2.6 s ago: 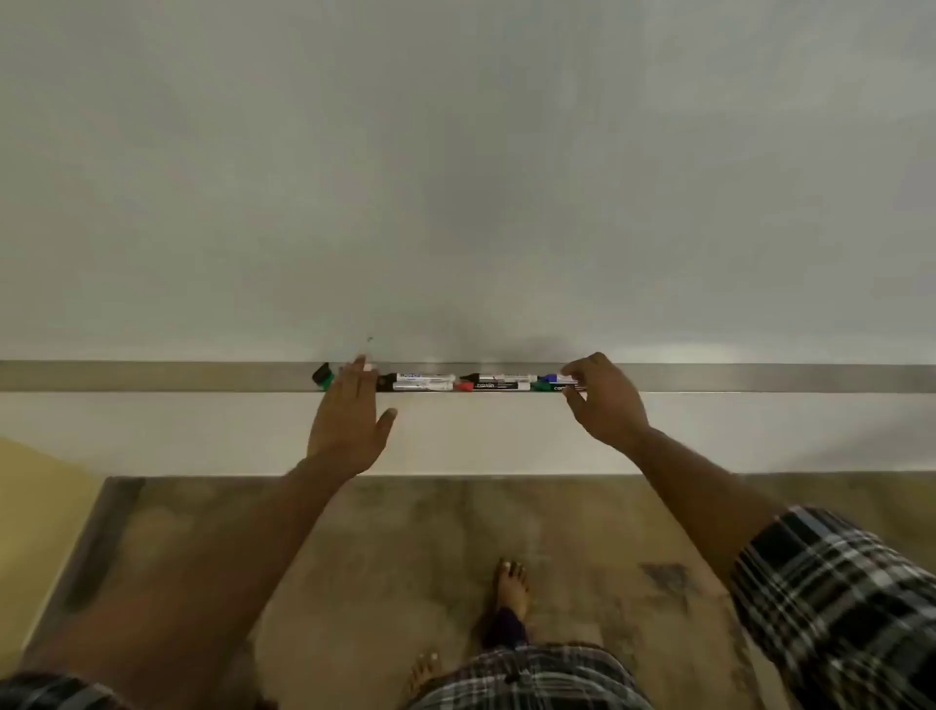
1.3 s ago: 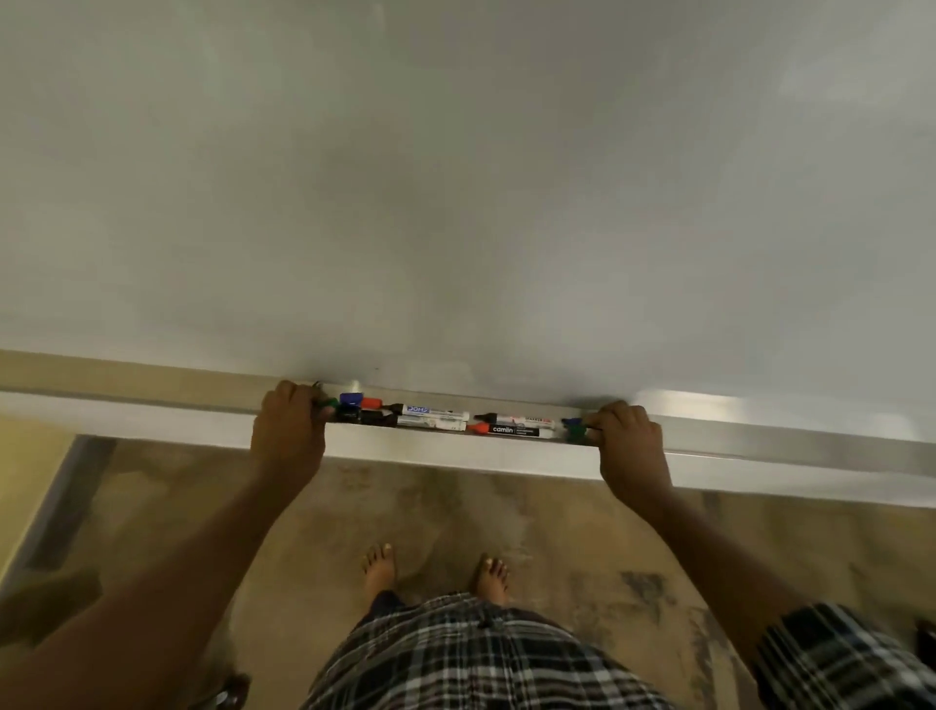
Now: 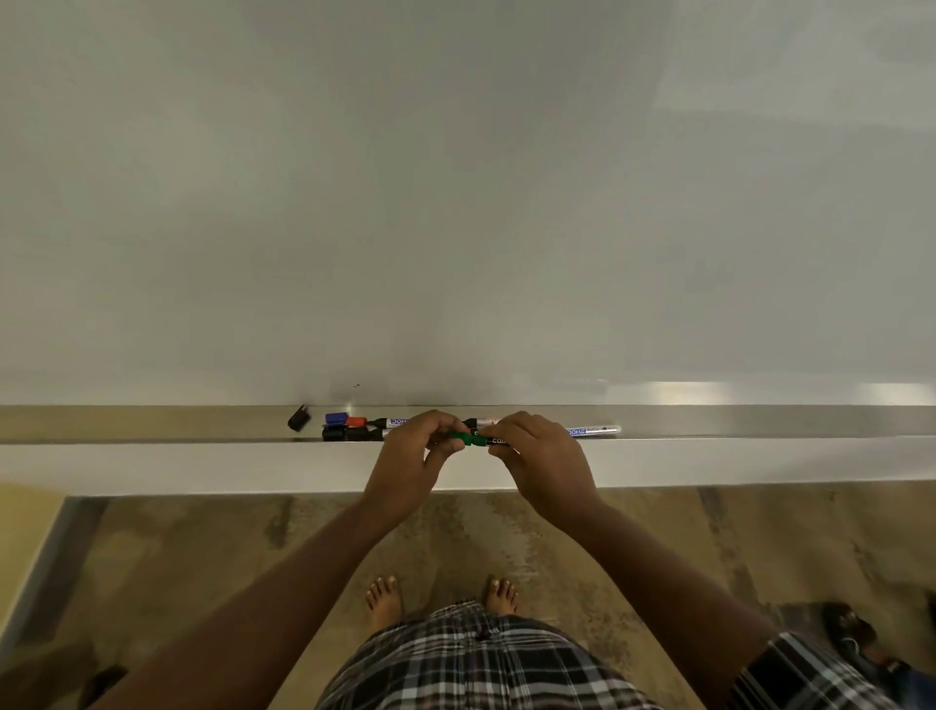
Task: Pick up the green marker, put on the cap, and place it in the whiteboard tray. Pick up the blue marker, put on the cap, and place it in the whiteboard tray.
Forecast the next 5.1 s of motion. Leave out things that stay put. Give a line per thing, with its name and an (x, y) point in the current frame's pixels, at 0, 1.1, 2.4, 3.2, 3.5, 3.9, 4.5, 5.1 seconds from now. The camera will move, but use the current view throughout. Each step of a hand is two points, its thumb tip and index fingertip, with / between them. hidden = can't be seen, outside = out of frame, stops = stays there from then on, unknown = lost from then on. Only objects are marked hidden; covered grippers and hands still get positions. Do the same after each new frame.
green marker: (505, 441) (585, 421) hidden (581, 427) stops
blue marker: (585, 432) (585, 432) (570, 427) (537, 416) (504, 409) (501, 408) (494, 408) (576, 413)
green marker cap: (461, 436) (557, 421) hidden hidden hidden hidden hidden (553, 432)
blue marker cap: (336, 419) hidden (337, 417) (395, 411) (436, 406) (447, 407) (458, 406) (550, 413)
left hand: (458, 439)/(465, 427) (374, 427)/(368, 419) (340, 423)/(335, 416) (402, 422)/(393, 404) (441, 418)/(446, 401) (452, 419)/(456, 403) (457, 416)/(465, 399) (397, 411)/(406, 407)
right hand: (496, 448)/(488, 431) (579, 422)/(574, 416) (566, 435)/(569, 423) (529, 423)/(527, 413) (498, 415)/(487, 397) (491, 414)/(479, 396) (481, 415)/(484, 406) (577, 423)/(569, 411)

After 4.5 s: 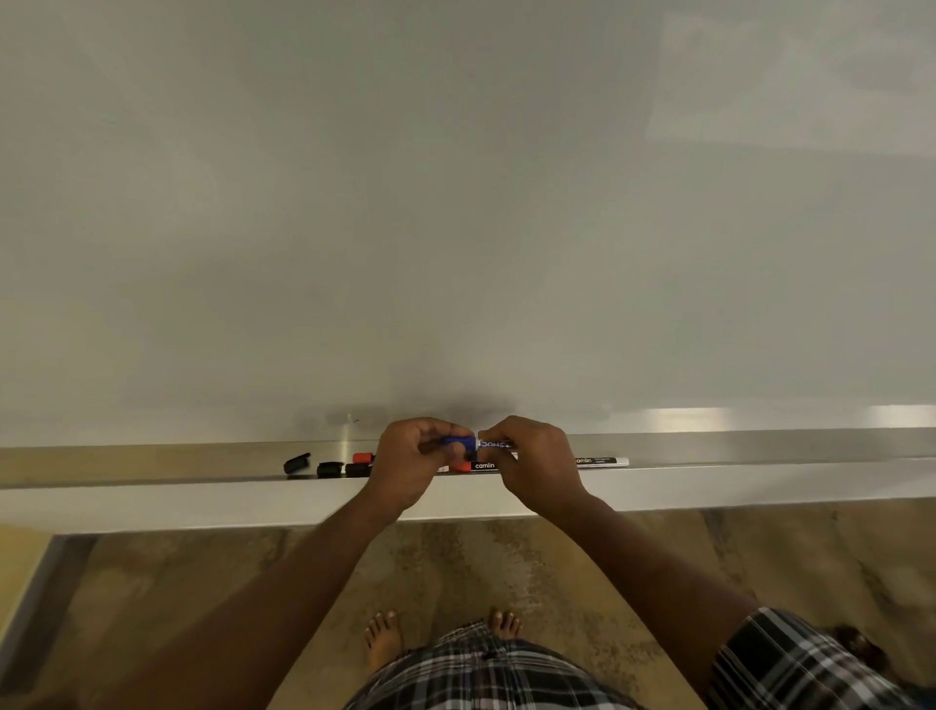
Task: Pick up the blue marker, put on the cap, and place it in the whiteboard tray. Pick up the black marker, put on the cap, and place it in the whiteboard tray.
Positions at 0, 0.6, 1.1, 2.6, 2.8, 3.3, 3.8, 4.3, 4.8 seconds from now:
blue marker: (497, 445) (579, 445) (575, 453) (591, 452) stops
black marker with red-printed white barrel: (498, 455) (498, 455) (498, 455) (502, 455) (494, 449) (457, 451) (465, 451) (472, 442) (486, 455)
blue marker cap: (461, 442) (552, 444) (552, 452) hidden hidden (557, 452) stops
black marker cap: (297, 464) (297, 464) (297, 464) (317, 462) (344, 459) (400, 454) (426, 455) (439, 434) (455, 459)
left hand: (459, 451)/(467, 434) (397, 446)/(407, 442) (352, 460)/(364, 455) (320, 470)/(316, 457) (348, 468)/(344, 449) (403, 463)/(408, 444) (425, 464)/(432, 446) (437, 438)/(445, 425) (349, 461)/(361, 449)
right hand: (484, 450)/(486, 440) (580, 454)/(571, 441) (577, 456)/(564, 442) (527, 466)/(510, 449) (514, 461)/(504, 447) (465, 461)/(463, 445) (468, 452)/(464, 444) (474, 436)/(470, 443) (506, 462)/(492, 445)

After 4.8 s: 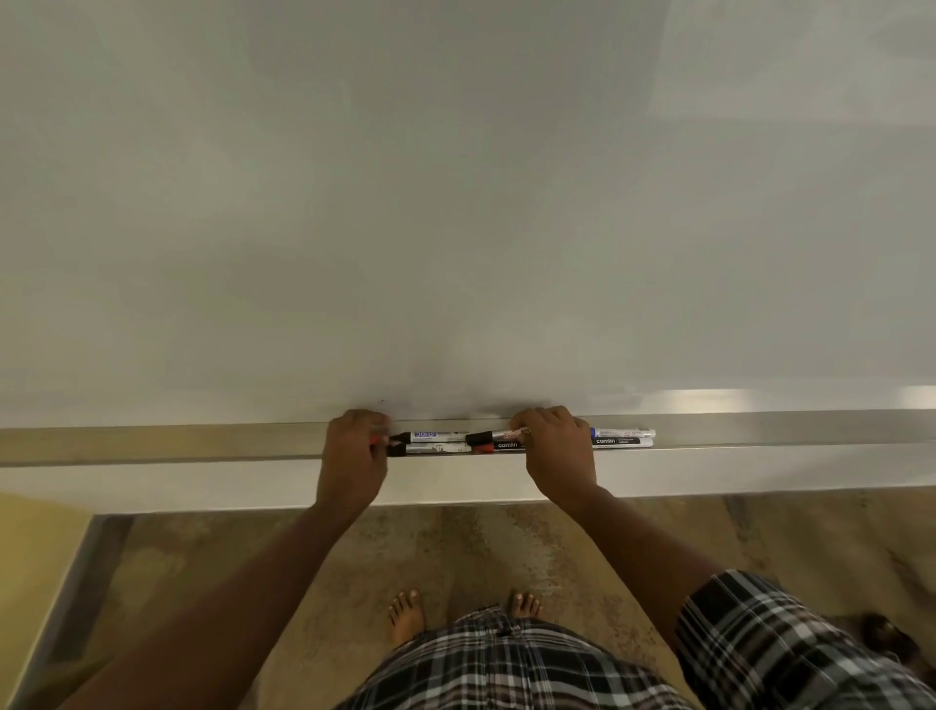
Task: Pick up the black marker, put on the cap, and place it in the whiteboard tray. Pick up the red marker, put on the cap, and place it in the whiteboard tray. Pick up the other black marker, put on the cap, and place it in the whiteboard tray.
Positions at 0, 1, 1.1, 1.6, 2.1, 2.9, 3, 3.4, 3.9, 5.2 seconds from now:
red marker with black barrel: (510, 448) (508, 438) (508, 438) (506, 437) (487, 424) (474, 424) (474, 425) (483, 425) (516, 438) (520, 443)
red marker cap: (377, 439) (379, 437) (379, 437) (378, 436) (401, 420) (436, 434) (439, 434) (452, 430) (487, 442) hidden
left hand: (376, 440)/(387, 428) (382, 435)/(380, 426) (381, 435)/(384, 430) (372, 432)/(384, 430) (394, 423)/(404, 419) (428, 435)/(437, 426) (432, 436)/(441, 427) (443, 431)/(454, 420) (375, 444)/(388, 433) (345, 447)/(352, 438)
right hand: (530, 441)/(515, 425) (516, 447)/(511, 435) (516, 446)/(511, 434) (509, 445)/(507, 435) (489, 430)/(486, 422) (476, 432)/(466, 420) (479, 434)/(467, 421) (481, 428)/(473, 420) (518, 447)/(517, 434) (464, 445)/(452, 428)

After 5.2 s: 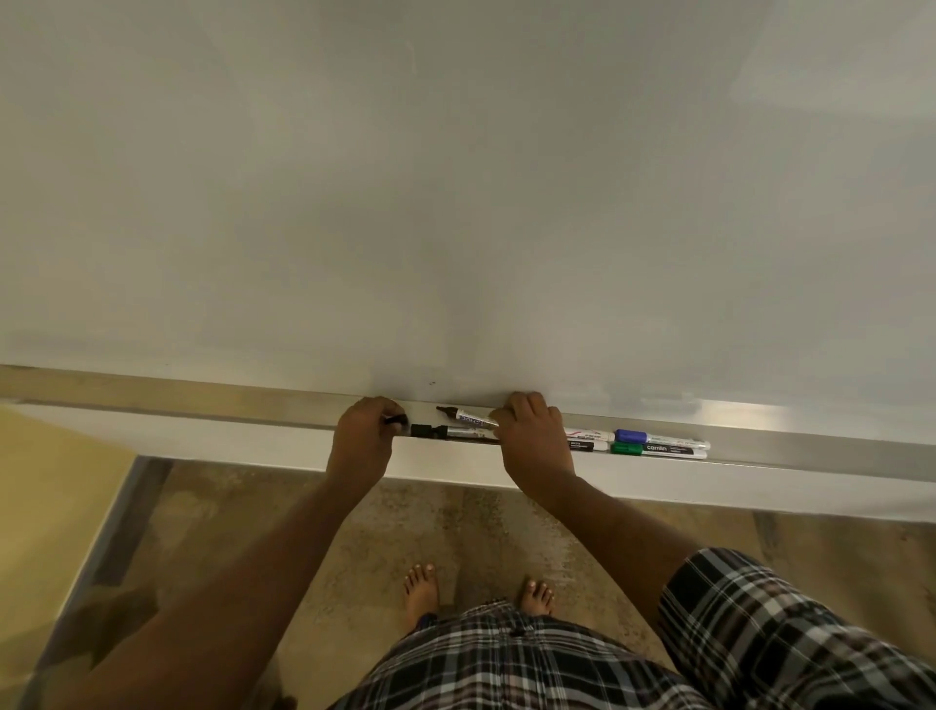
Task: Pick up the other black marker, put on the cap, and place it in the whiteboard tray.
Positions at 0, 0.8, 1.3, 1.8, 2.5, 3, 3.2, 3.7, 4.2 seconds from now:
black marker with white barrel: (471, 433) (471, 433) (471, 433) (471, 433) (479, 433) (496, 428) stops
black marker cap: (395, 420) (457, 416) (454, 412) (453, 420) (454, 419) (454, 419) (454, 419) (454, 419) hidden
black marker cap: (421, 430) hidden hidden (419, 428) (415, 425) (440, 426) (448, 425) (453, 430) (464, 424)
left hand: (393, 426)/(401, 419) (445, 418)/(457, 406) (446, 418)/(453, 399) (416, 432)/(422, 422) (414, 435)/(416, 424) (430, 427)/(438, 419) (435, 424)/(446, 417) (437, 426)/(450, 420) (447, 416)/(462, 416)
right hand: (511, 437)/(500, 419) (510, 418)/(503, 406) (501, 417)/(496, 410) (505, 429)/(498, 412) (482, 441)/(487, 426) (509, 437)/(493, 416) (508, 436)/(494, 416) (512, 438)/(501, 419) (502, 431)/(496, 423)

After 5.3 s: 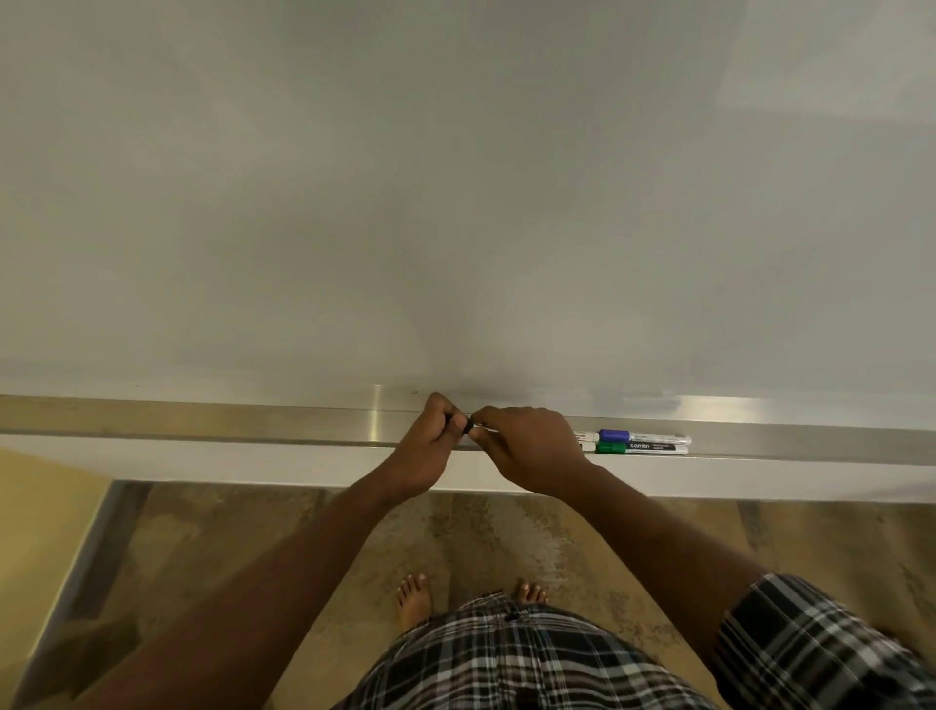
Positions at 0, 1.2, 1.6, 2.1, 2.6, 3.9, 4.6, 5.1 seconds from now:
black marker with white barrel: (494, 429) (480, 439) (476, 440) (463, 441) stops
black marker cap: (462, 422) (453, 440) (448, 440) (434, 441) stops
left hand: (459, 417)/(457, 426) (430, 434)/(442, 422) (427, 436)/(440, 422) (431, 425)/(438, 420) (426, 434)/(429, 426) (403, 445)/(419, 426) (415, 434)/(423, 420) (414, 438)/(423, 422)
right hand: (474, 428)/(473, 422) (503, 452)/(480, 431) (493, 454)/(475, 436) (466, 453)/(460, 437) (501, 442)/(497, 421) (496, 436)/(495, 423) (501, 434)/(496, 424) (558, 428)/(548, 419)

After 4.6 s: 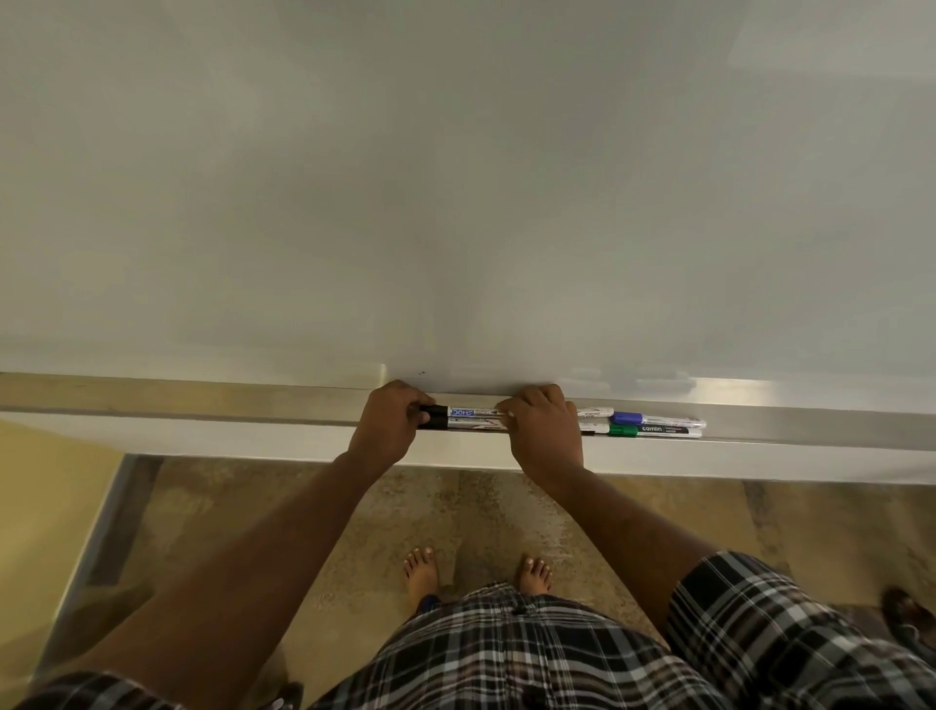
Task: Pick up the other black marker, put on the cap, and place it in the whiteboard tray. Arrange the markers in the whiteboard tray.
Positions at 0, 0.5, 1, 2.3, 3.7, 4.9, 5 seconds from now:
blue marker: (661, 420) (661, 420) (661, 420) (659, 420) (592, 421) (596, 431) (596, 431)
red marker with black barrel: (584, 427) (562, 427) (569, 429) (609, 428) (537, 432) (640, 427) (649, 426)
blue marker cap: (627, 417) (627, 417) hidden (628, 418) (561, 419) (571, 429) (571, 429)
red marker cap: hidden (529, 426) (529, 426) (542, 427) (472, 434) (572, 418) (578, 417)
left hand: (422, 416)/(430, 401) (420, 420)/(429, 403) (457, 411)/(460, 401) (537, 416)/(538, 412) (470, 435)/(464, 429) (577, 412)/(568, 410) (581, 411)/(574, 409)
right hand: (510, 416)/(504, 406) (568, 411)/(559, 402) (580, 416)/(568, 407) (660, 429)/(653, 414) (601, 431)/(584, 412) (635, 425)/(629, 415) (632, 436)/(629, 418)

